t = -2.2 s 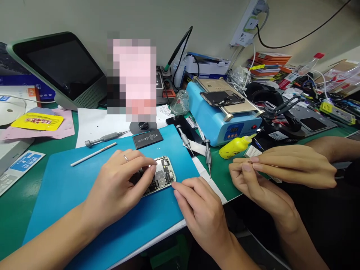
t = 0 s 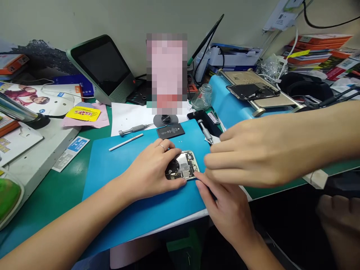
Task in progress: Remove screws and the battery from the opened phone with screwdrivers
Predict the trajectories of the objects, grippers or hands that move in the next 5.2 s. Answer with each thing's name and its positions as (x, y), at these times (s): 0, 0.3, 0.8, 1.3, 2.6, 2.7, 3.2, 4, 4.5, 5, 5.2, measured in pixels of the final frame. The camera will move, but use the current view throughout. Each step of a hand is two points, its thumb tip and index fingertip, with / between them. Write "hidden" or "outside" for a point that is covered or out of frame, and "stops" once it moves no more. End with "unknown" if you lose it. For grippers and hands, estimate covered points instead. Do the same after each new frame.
right hand: (200, 180)/(194, 174) (204, 181)/(198, 178) (206, 181)/(201, 180) (205, 179)/(202, 180) (201, 179)/(195, 175) (200, 178)/(195, 174) (195, 165)/(191, 166) (194, 166)/(192, 168) (194, 167)/(191, 169) (193, 167)/(189, 165) (194, 164)/(194, 169)

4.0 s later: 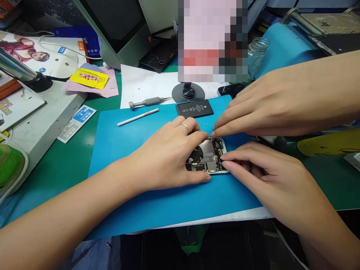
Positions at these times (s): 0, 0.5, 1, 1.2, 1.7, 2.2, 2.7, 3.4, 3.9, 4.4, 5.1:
left hand: (209, 177)/(206, 142) (210, 177)/(206, 143) (209, 177)/(204, 146) (210, 175)/(206, 143) (225, 176)/(222, 166) (229, 187)/(227, 174) (232, 193)/(235, 190) (217, 168)/(218, 170) (215, 163)/(216, 168) (203, 158)/(212, 160) (199, 146)/(206, 152)
right hand: (226, 159)/(223, 161) (228, 161)/(221, 163) (227, 161)/(218, 156) (228, 158)/(225, 163) (232, 163)/(230, 168) (233, 175)/(233, 181) (236, 182)/(226, 183) (239, 171)/(228, 170) (239, 167)/(217, 166) (237, 166)/(224, 161) (222, 161)/(213, 164)

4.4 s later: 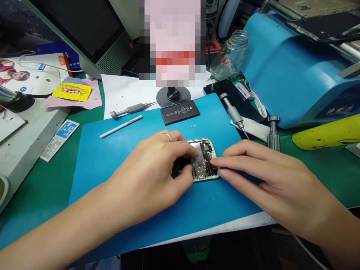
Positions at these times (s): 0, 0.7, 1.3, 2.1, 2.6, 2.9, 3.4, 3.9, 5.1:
left hand: (188, 163)/(199, 164) (182, 151)/(193, 156) (183, 151)/(193, 158) (182, 152)/(194, 158) (198, 162)/(202, 163) (214, 187)/(221, 180) (214, 187)/(222, 184) (187, 146)/(195, 149) (202, 163)/(206, 157)
right hand: (225, 169)/(211, 165) (208, 164)/(201, 169) (215, 162)/(204, 168) (209, 166)/(212, 172) (211, 158)/(208, 163) (213, 162)/(210, 169) (215, 171)/(211, 181) (219, 148)/(212, 150) (212, 157)/(215, 167)

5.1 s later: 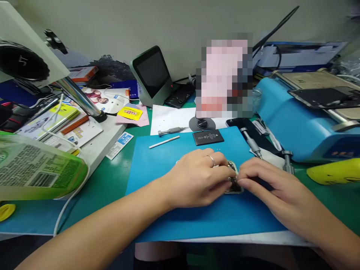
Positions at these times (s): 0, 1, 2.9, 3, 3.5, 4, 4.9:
tiny metal bracket: hidden hidden hidden hidden (211, 148) (211, 148) (218, 155)
left hand: (233, 180)/(233, 177) (240, 185)/(238, 185) (211, 153)/(211, 158) (211, 152)/(211, 158) (208, 148)/(209, 153) (209, 149)/(209, 154) (213, 155)/(214, 159)

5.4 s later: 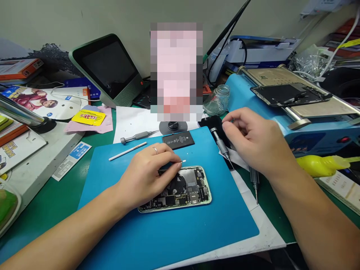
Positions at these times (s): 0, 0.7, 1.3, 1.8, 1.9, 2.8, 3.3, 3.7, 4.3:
grey precision screwdriver: (222, 146) (222, 146) (217, 135) (239, 137) (239, 139) (237, 153) (215, 134) (211, 133) (209, 135)
tiny metal bracket: (183, 161) hidden hidden (192, 170) (192, 170) (192, 171) (178, 154) (173, 155) (172, 156)
left hand: (179, 161)/(181, 165) (188, 177)/(188, 181) (189, 180)/(189, 182) (185, 174)/(190, 176) (185, 174)/(190, 176) (186, 174)/(190, 176) (174, 155)/(176, 160) (169, 154)/(171, 159) (168, 155)/(169, 160)
right hand: (223, 125)/(220, 127) (217, 126)/(219, 133) (217, 136)/(219, 131) (226, 138)/(218, 135) (226, 139)/(219, 137) (222, 148)/(219, 144) (213, 128)/(209, 132) (208, 127)/(206, 130) (206, 131)/(203, 131)

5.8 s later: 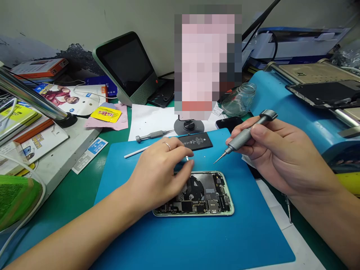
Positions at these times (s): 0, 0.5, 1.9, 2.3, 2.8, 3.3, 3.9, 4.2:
grey precision screwdriver: (244, 137) (238, 143) stops
tiny metal bracket: (187, 158) (205, 172) (204, 169) stops
left hand: (190, 158)/(192, 158) (202, 168)/(205, 169) (201, 167)/(201, 173) stops
right hand: (249, 123)/(241, 128) (242, 131)/(238, 131) (239, 133)/(237, 133) stops

